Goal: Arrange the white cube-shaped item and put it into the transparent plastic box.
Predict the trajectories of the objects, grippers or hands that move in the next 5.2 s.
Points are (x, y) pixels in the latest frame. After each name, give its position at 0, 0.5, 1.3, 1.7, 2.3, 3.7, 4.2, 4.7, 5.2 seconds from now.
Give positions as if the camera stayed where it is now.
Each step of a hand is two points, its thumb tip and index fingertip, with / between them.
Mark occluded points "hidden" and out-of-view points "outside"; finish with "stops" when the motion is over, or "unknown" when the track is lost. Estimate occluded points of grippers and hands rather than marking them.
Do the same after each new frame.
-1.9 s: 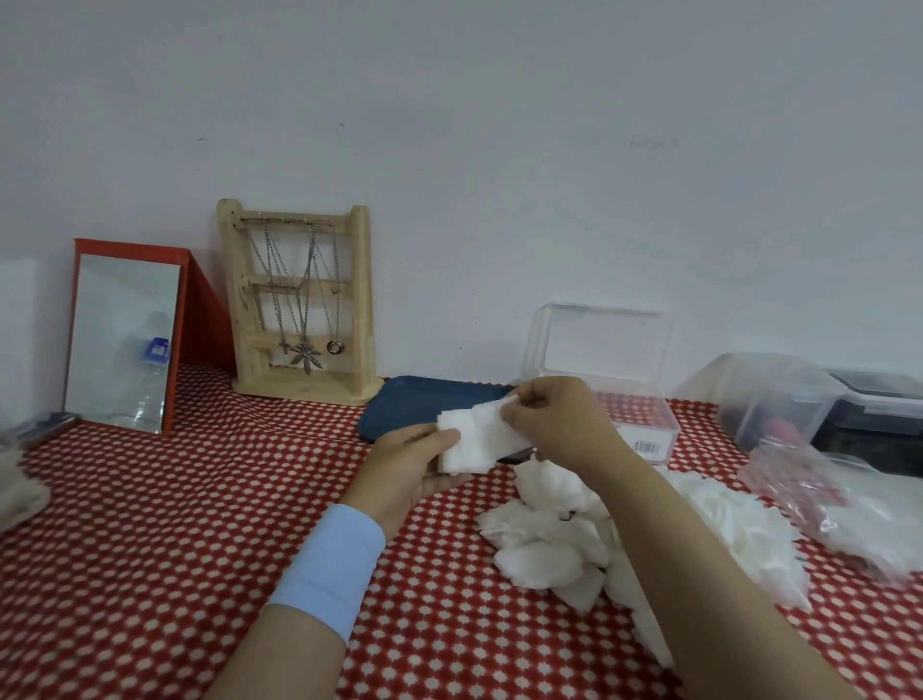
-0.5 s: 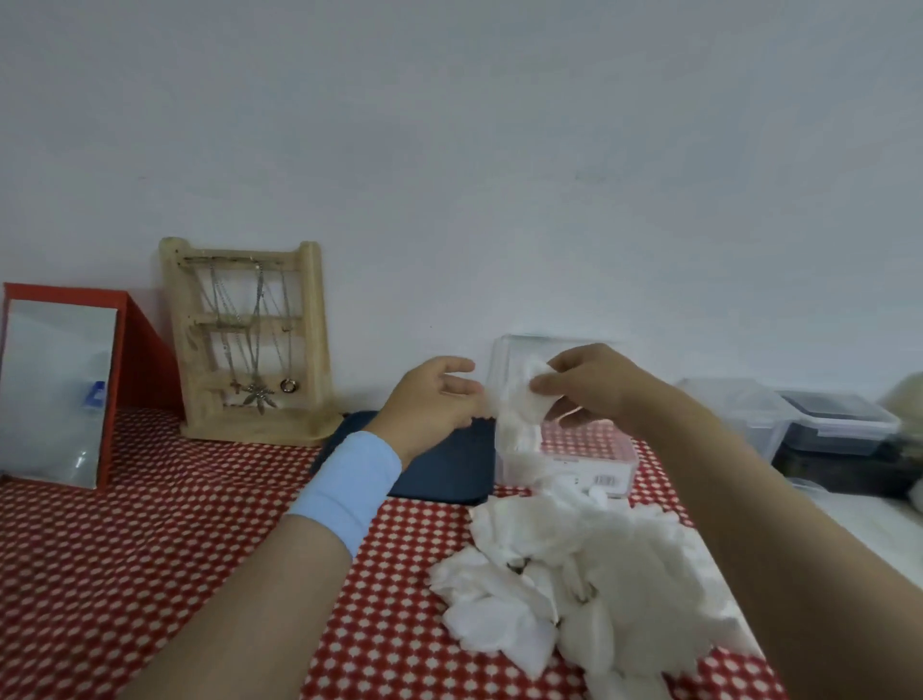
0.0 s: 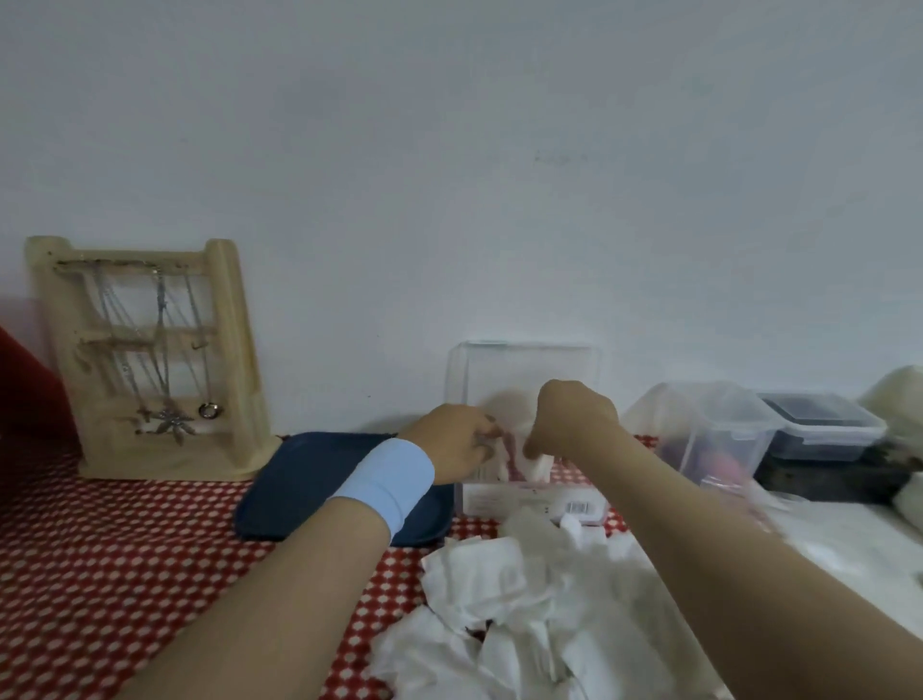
stack of white cotton pads: (531, 459) (508, 456) (508, 459) (508, 459) hidden hidden hidden hidden hidden
stack of white cotton pads: hidden hidden (512, 514) (514, 499) (488, 491) (474, 456) (475, 488) (483, 482) (487, 484)
left hand: (488, 445)/(502, 431) (501, 444)/(501, 407) (495, 524)/(486, 532) (489, 508)/(494, 518) (468, 487)/(485, 483) (429, 459)/(444, 469) (455, 468)/(479, 481) (464, 465)/(488, 483) (477, 493)/(497, 496)
right hand: (535, 449)/(550, 432) (528, 420)/(523, 444) (540, 506)/(553, 484) (530, 500)/(519, 471) (492, 481)/(494, 478) (523, 418)/(521, 429) (486, 462)/(489, 467) (494, 456)/(495, 468) (483, 446)/(498, 466)

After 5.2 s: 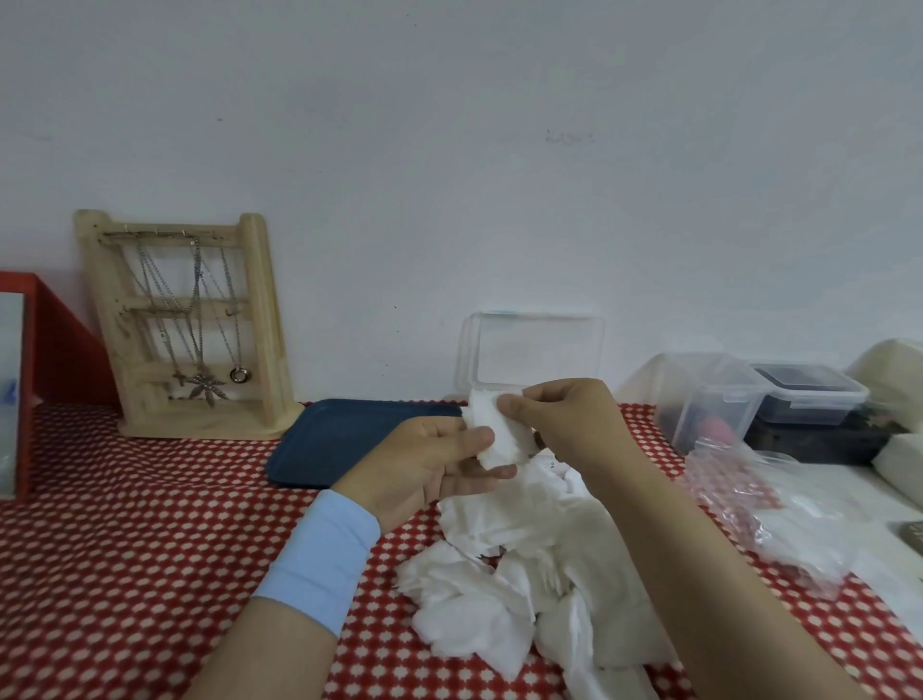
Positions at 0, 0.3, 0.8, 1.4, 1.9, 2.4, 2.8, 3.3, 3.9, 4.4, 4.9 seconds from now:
stack of white cotton pads: (500, 430) (501, 430) (498, 435) (460, 431) (436, 424) (468, 434) (483, 434) (451, 424) (472, 436) (494, 439) (453, 426)
left hand: (493, 434)/(509, 441) (500, 468)/(510, 445) (498, 467)/(508, 439) (461, 449)/(466, 428) (430, 423)/(436, 417) (456, 424)/(473, 426) (463, 401)/(494, 422) (451, 431)/(458, 421) (467, 428)/(478, 428) (465, 409)/(500, 428) (453, 440)/(454, 425)
right hand: (496, 398)/(510, 416) (518, 385)/(519, 413) (497, 412)/(507, 421) (497, 426)/(504, 414) (493, 505)/(484, 486) (495, 420)/(498, 417) (482, 425)/(505, 427) (513, 508)/(502, 481) (509, 434)/(517, 434) (486, 438)/(504, 431) (512, 535)/(508, 510)

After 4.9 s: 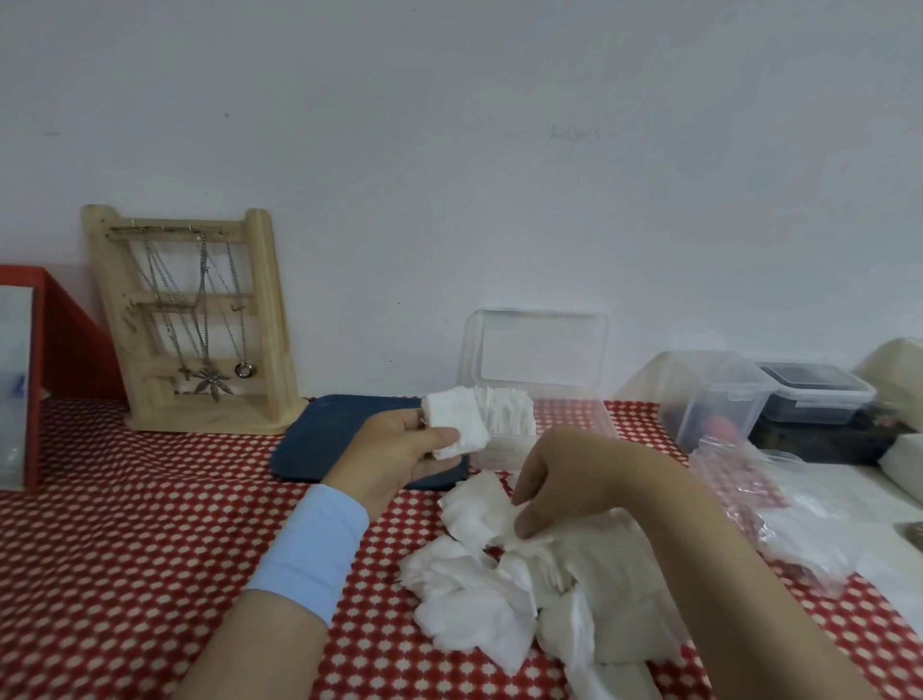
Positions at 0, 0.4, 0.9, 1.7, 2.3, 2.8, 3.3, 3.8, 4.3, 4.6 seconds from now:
stack of white cotton pads: (456, 421) (468, 428) (492, 422) (504, 410) (544, 418) (584, 388) (540, 401) (532, 403) (506, 410) (506, 410)
left hand: (456, 435)/(457, 421) (455, 416)/(464, 423) (471, 410)/(489, 420) (507, 422)/(517, 414) (520, 441)/(501, 385) (542, 401)/(535, 402) (530, 416)/(526, 383) (545, 427)/(538, 394) (464, 411)/(475, 403) (454, 451)/(464, 435)
right hand: (514, 530)/(510, 506) (512, 450)/(517, 442) (500, 423)/(510, 419) (487, 410)/(508, 392) (521, 430)/(518, 423) (571, 400)/(587, 383) (530, 389)/(548, 405) (542, 407)/(537, 404) (487, 448)/(503, 460) (471, 485)/(471, 462)

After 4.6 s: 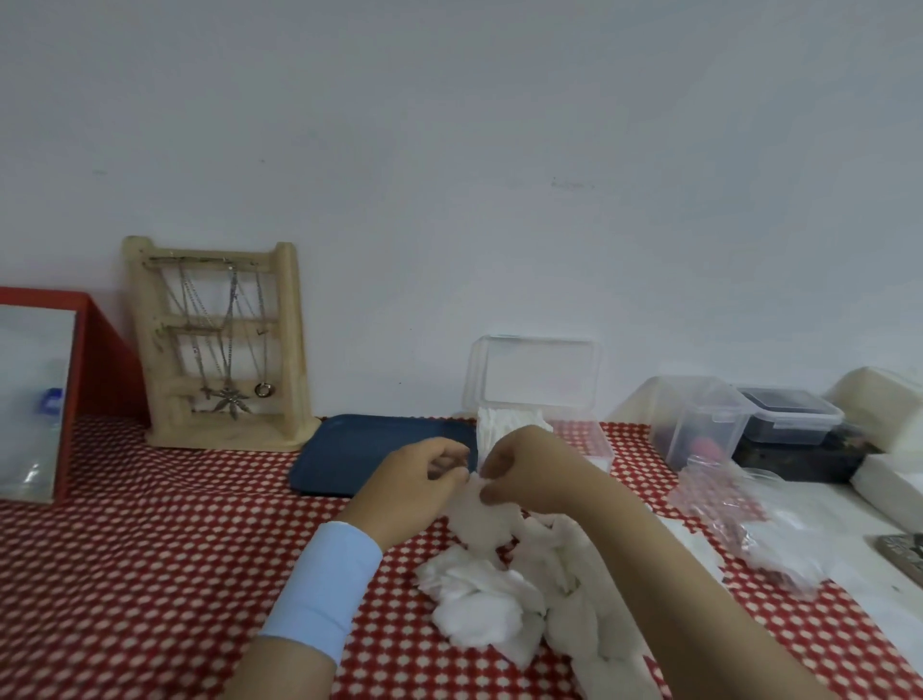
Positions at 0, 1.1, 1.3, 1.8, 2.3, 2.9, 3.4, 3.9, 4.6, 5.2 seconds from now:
stack of white cotton pads: (482, 512) (474, 456) (476, 465) (459, 458) (462, 456) (433, 461) (420, 466) (445, 463) (459, 459) (460, 460)
white cotton pad: hidden (481, 521) (481, 521) (481, 521) (481, 521) (481, 521) (469, 461) (471, 466) (466, 456) hidden
left hand: (467, 465)/(475, 451) (443, 456)/(456, 457) (450, 448)/(471, 453) (437, 449)/(450, 450) (444, 448)/(459, 448) (431, 467)/(431, 450) (409, 462)/(417, 456) (426, 452)/(436, 450) (431, 447)/(445, 447) (430, 445)/(453, 450)
right hand: (482, 497)/(481, 477) (479, 444)/(491, 451) (473, 457)/(486, 461) (461, 457)/(485, 461) (461, 451)/(489, 458) (469, 490)/(510, 505) (483, 457)/(476, 449) (474, 467)/(471, 460) (477, 456)/(468, 452) (466, 454)/(472, 449)

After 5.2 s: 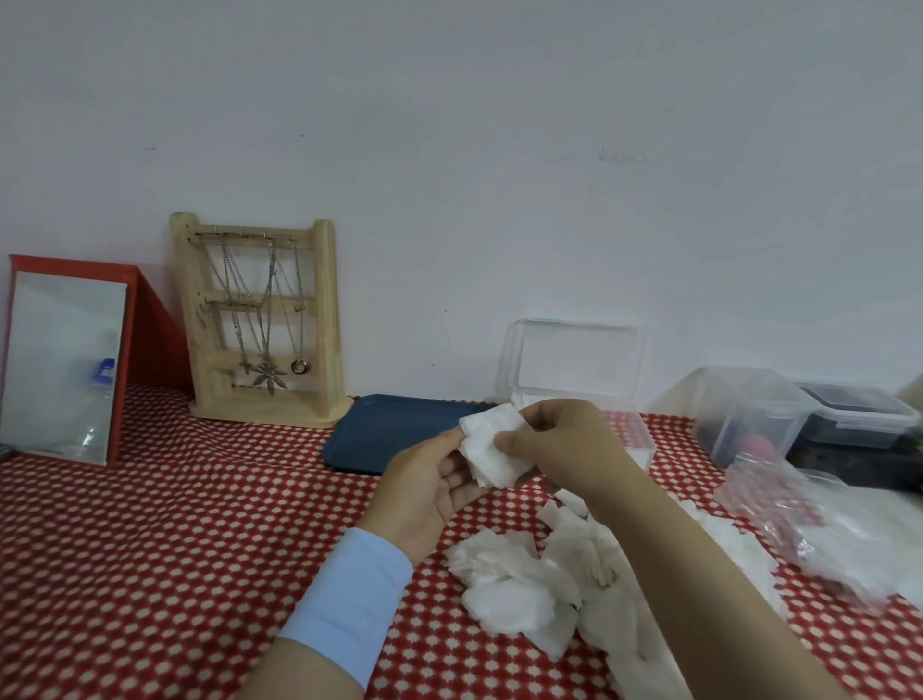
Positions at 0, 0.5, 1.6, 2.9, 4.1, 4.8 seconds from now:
stack of white cotton pads: (493, 445) (478, 444) (495, 455) (513, 469) (602, 420) (585, 412)
left hand: (463, 427)/(486, 434) (461, 428)/(480, 433) (464, 423)/(483, 439) (501, 471)/(493, 437) (575, 417)/(579, 408) (588, 425)/(578, 392)
right hand: (500, 438)/(506, 433) (472, 441)/(478, 429) (498, 433)/(504, 439) (507, 457)/(507, 451) (588, 406)/(599, 413) (590, 409)/(575, 420)

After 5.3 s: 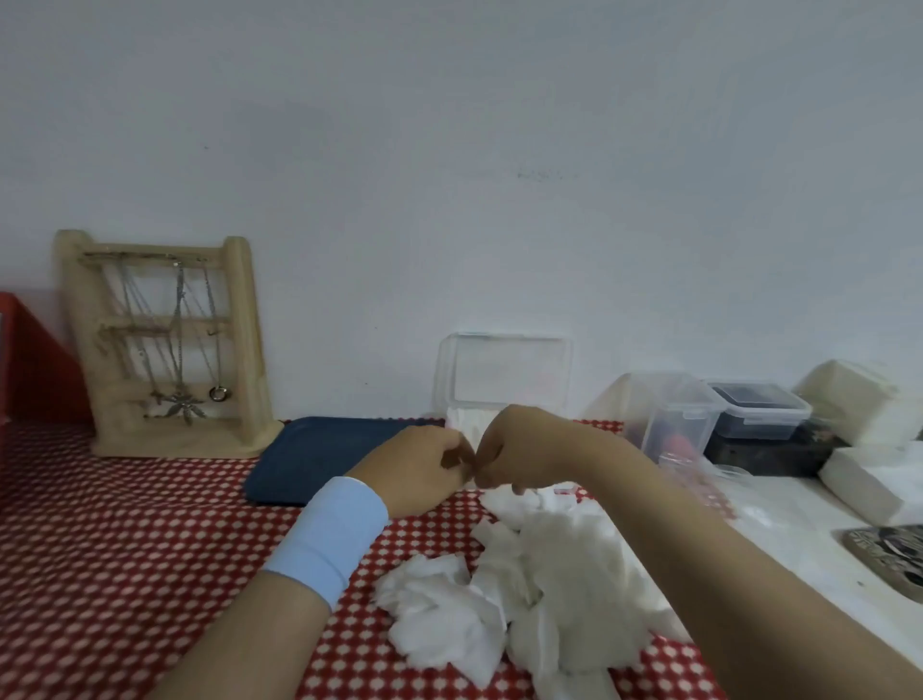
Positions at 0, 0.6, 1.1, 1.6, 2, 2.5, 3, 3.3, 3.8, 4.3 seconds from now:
stack of white cotton pads: (430, 580) (452, 528) (421, 504) (417, 511) (403, 504) (413, 503) (419, 511) (411, 507) (354, 480) (404, 483)
left hand: (473, 463)/(479, 461) (422, 521)/(431, 528) (379, 468)/(404, 485) (389, 483)/(401, 489) (374, 498)/(381, 497) (385, 497)/(408, 493) (392, 494)/(413, 494) (387, 495)/(400, 487) (336, 482)/(341, 475) (367, 483)/(390, 482)
right hand: (482, 478)/(483, 483) (435, 522)/(463, 532) (429, 480)/(435, 492) (412, 482)/(418, 499) (428, 460)/(426, 475) (396, 490)/(401, 477) (388, 495)/(403, 435) (400, 505)/(413, 506) (425, 473)/(430, 476) (407, 479)/(414, 486)

